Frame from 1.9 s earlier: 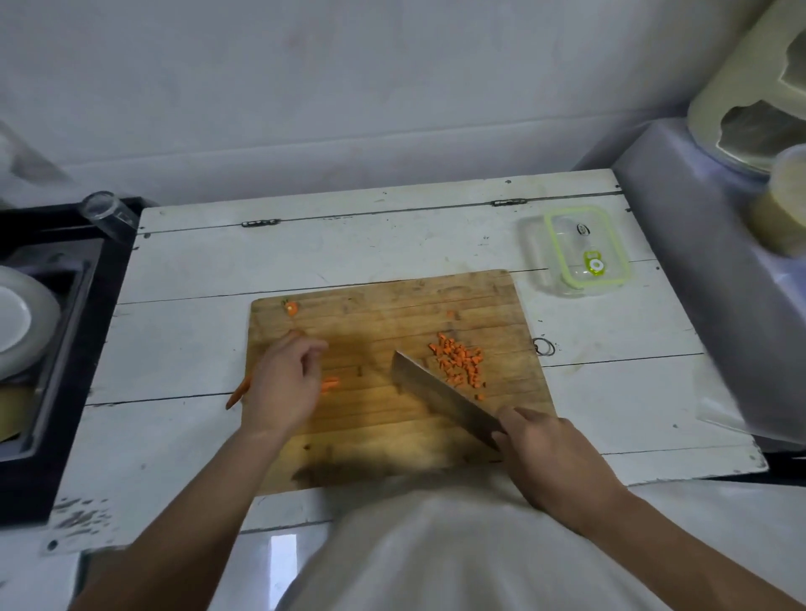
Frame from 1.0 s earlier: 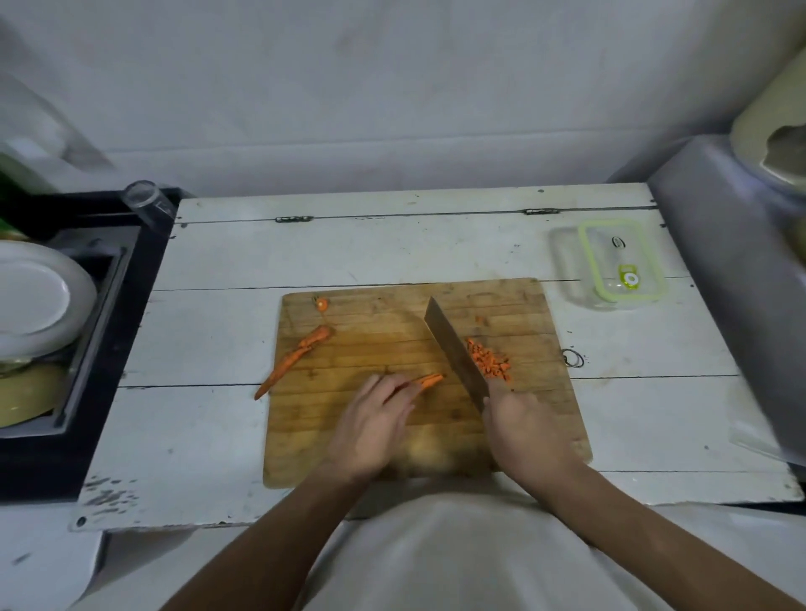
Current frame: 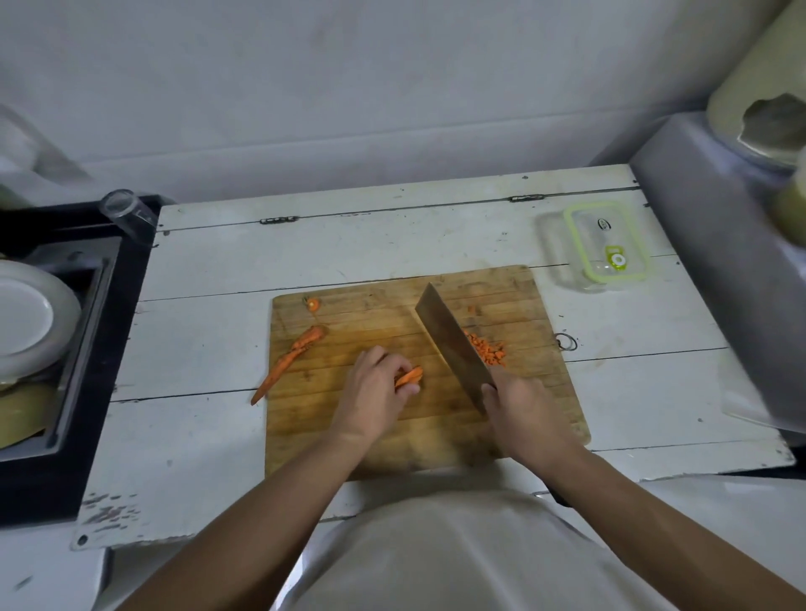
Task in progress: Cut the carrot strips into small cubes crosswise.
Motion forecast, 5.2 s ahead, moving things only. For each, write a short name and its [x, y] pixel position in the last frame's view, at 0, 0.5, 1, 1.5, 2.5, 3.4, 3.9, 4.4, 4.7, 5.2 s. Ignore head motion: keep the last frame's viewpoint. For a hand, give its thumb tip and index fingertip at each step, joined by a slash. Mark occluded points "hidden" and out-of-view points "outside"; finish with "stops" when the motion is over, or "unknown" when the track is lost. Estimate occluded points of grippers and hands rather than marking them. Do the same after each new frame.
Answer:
cleaver with wooden handle: [458, 353] [445, 356] [436, 371] [409, 340] [418, 334] [434, 347] [400, 337] [416, 369] [397, 337] [413, 364]
left hand: [418, 381]/[409, 362] [408, 385]/[411, 373] [408, 383]/[414, 382] [394, 395]/[406, 389] [402, 388]/[407, 384] [398, 388]/[409, 378] [391, 401]/[403, 392] [395, 396]/[407, 383] [393, 397]/[406, 389] [392, 409]/[399, 386]
right hand: [487, 381]/[488, 383] [475, 385]/[475, 386] [484, 436]/[469, 409] [445, 381]/[437, 377] [448, 371]/[444, 373] [465, 386]/[463, 388] [435, 376]/[429, 378] [454, 419]/[448, 408] [431, 375]/[426, 376] [448, 413]/[444, 403]

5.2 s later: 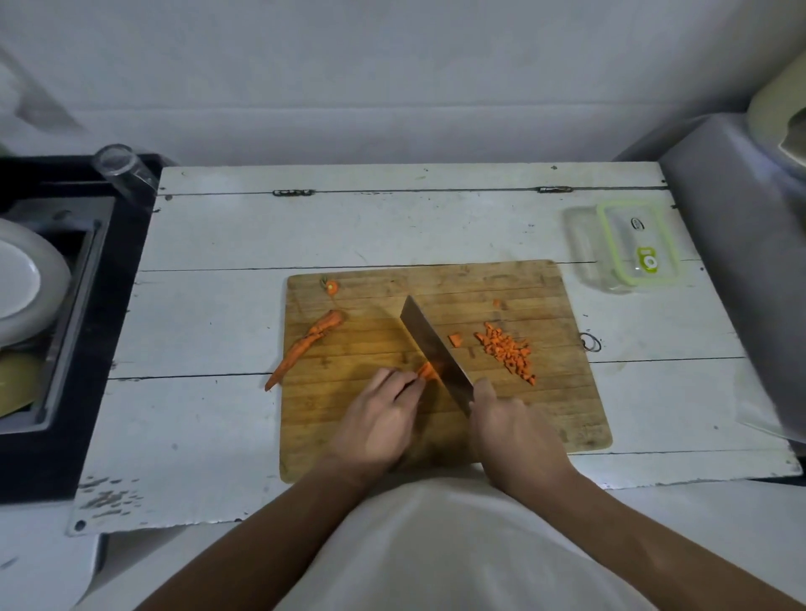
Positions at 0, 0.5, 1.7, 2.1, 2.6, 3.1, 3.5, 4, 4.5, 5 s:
cleaver with wooden handle: [442, 359] [455, 337] [441, 378] [449, 335] [416, 357] [459, 338] [440, 376] [450, 343] [406, 352] [436, 367]
bunch of carrot strips: [424, 373] [424, 373] [419, 377] [416, 375] [419, 377] [421, 378] [423, 379] [414, 381] stops
left hand: [415, 403]/[423, 380] [416, 395]/[421, 379] [404, 404]/[416, 388] [411, 399]/[418, 387] [392, 411]/[410, 397] [415, 394]/[425, 379] [412, 391]/[419, 388] [414, 391]/[413, 372] [410, 378]/[414, 387] [405, 380]/[406, 386]
right hand: [478, 412]/[475, 401] [487, 374]/[488, 380] [479, 439]/[472, 419] [478, 373]/[477, 376] [460, 407]/[451, 399] [485, 375]/[491, 378] [479, 435]/[474, 416] [477, 378]/[480, 379] [449, 395]/[442, 390] [469, 403]/[473, 399]

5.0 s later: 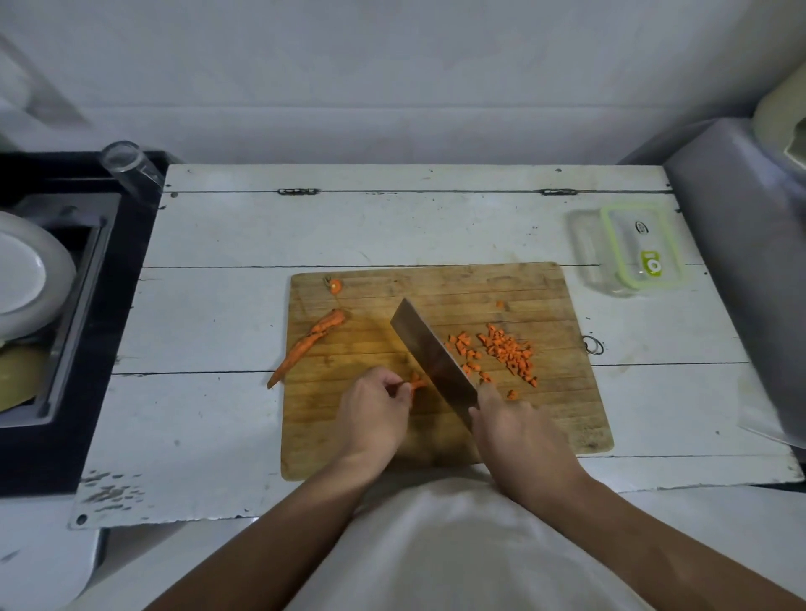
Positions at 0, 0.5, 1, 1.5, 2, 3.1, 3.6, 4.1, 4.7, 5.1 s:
cleaver with wooden handle: [440, 367] [401, 347] [427, 377] [433, 343] [449, 367] [431, 381] [448, 347] [417, 362] [416, 374] [413, 335]
bunch of carrot strips: [413, 384] [413, 388] [410, 392] [414, 389] [415, 387] [416, 389] [409, 393] [406, 396] [405, 390] [397, 393]
left hand: [407, 379]/[409, 386] [407, 379]/[410, 390] [402, 382]/[410, 390] [405, 380]/[409, 389] [411, 396]/[409, 368] [408, 396]/[411, 394] [404, 398]/[407, 385] [402, 386]/[403, 388] stops
right hand: [472, 403]/[476, 400] [446, 391]/[438, 381] [466, 443]/[463, 409] [459, 377]/[464, 379] [479, 403]/[484, 402] [461, 434]/[459, 430] [463, 392]/[471, 396] [441, 412]/[438, 411] [435, 417]/[439, 421] [429, 377]/[435, 383]

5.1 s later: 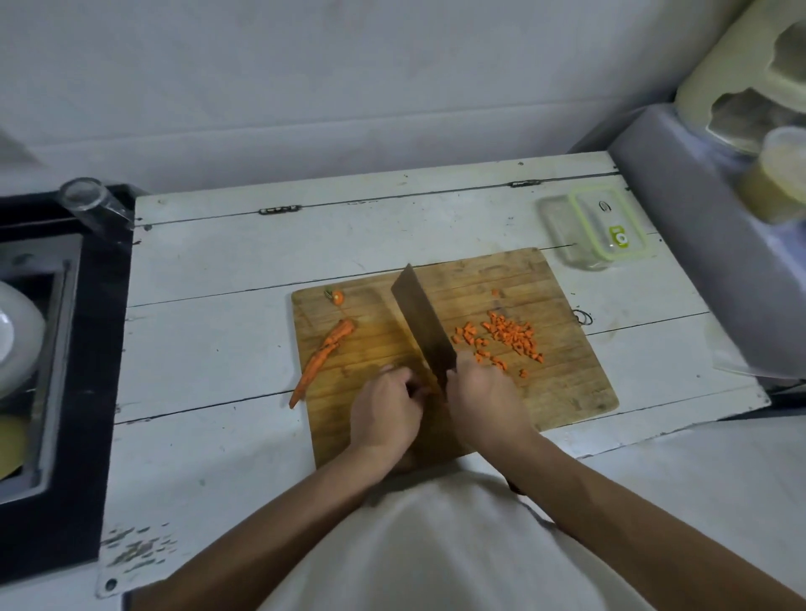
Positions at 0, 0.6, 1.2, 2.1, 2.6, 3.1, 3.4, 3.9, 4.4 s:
cleaver with wooden handle: [428, 330] [422, 354] [494, 319] [550, 371] [565, 391] [546, 389] [508, 390] [505, 351] [556, 316]
pile of diced carrot: [506, 338] [506, 338] [506, 338] [506, 338] [509, 334] [527, 341] [527, 341] [526, 339] [522, 331]
left hand: [423, 381]/[423, 382] [420, 379]/[420, 382] [408, 376]/[413, 369] [565, 432]/[567, 388] [540, 353]/[539, 324] [461, 355]/[484, 327] [325, 413]/[346, 393] [382, 413]/[391, 389] [425, 405]/[440, 389]
right hand: [451, 367]/[456, 372] [455, 400]/[451, 399] [520, 347]/[508, 346] [614, 374]/[601, 374] [605, 385]/[592, 392] [623, 408]/[608, 398] [548, 405]/[546, 402] [555, 392]/[538, 382] [584, 345]/[576, 343]

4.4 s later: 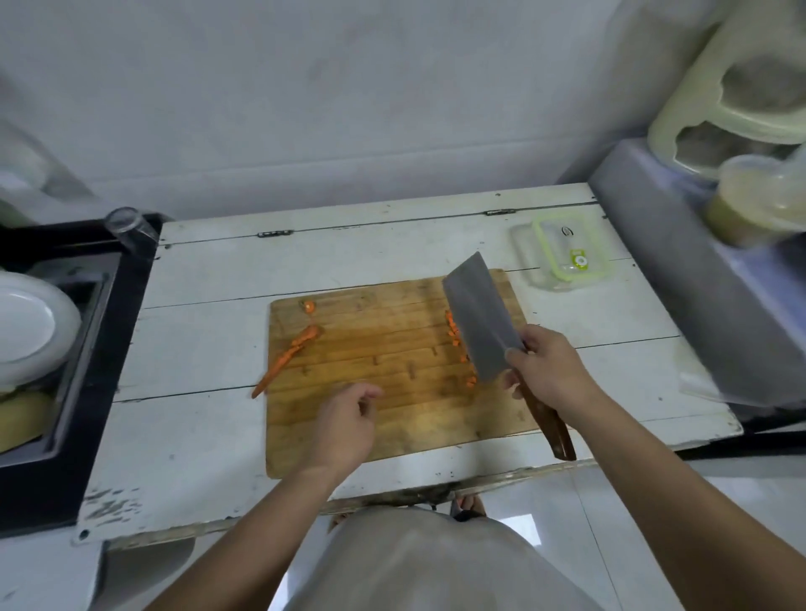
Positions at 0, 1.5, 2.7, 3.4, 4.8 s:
cleaver with wooden handle: [487, 325] [455, 315] [403, 346] [442, 334] [413, 369]
long tapered carrot piece: [285, 358] [311, 339] [382, 390] [375, 351] [407, 389]
left hand: [365, 401]/[382, 389] [316, 343]/[312, 335] [365, 377]/[372, 383] [375, 354]/[371, 342] [402, 404]/[394, 380]
right hand: [513, 353]/[505, 351] [488, 360]/[477, 336] [435, 377]/[437, 378] [465, 369]/[464, 359] [447, 409]/[440, 401]

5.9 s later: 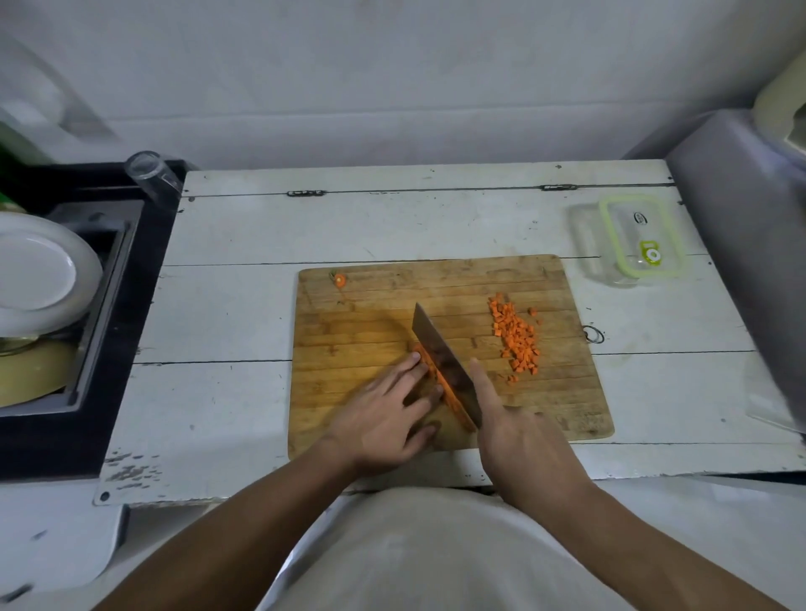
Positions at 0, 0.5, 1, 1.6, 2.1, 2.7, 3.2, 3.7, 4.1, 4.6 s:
cleaver with wooden handle: [450, 368] [433, 353] [442, 365] [437, 366] [457, 379] [455, 377] [442, 364] [439, 360] [449, 376] [448, 369]
left hand: [435, 421]/[437, 378] [435, 424]/[437, 385] [435, 422]/[435, 385] [432, 426]/[432, 393] [443, 367]/[441, 360] [433, 368]/[426, 368] [414, 407]/[424, 370] [448, 426]/[440, 383] stops
right hand: [495, 421]/[480, 345] [474, 392]/[455, 317] [496, 431]/[472, 345] [489, 439]/[465, 351] [490, 433]/[477, 402] [491, 421]/[476, 397] [486, 424]/[474, 387] [478, 415]/[468, 373] [490, 428]/[479, 385] [492, 425]/[480, 392]

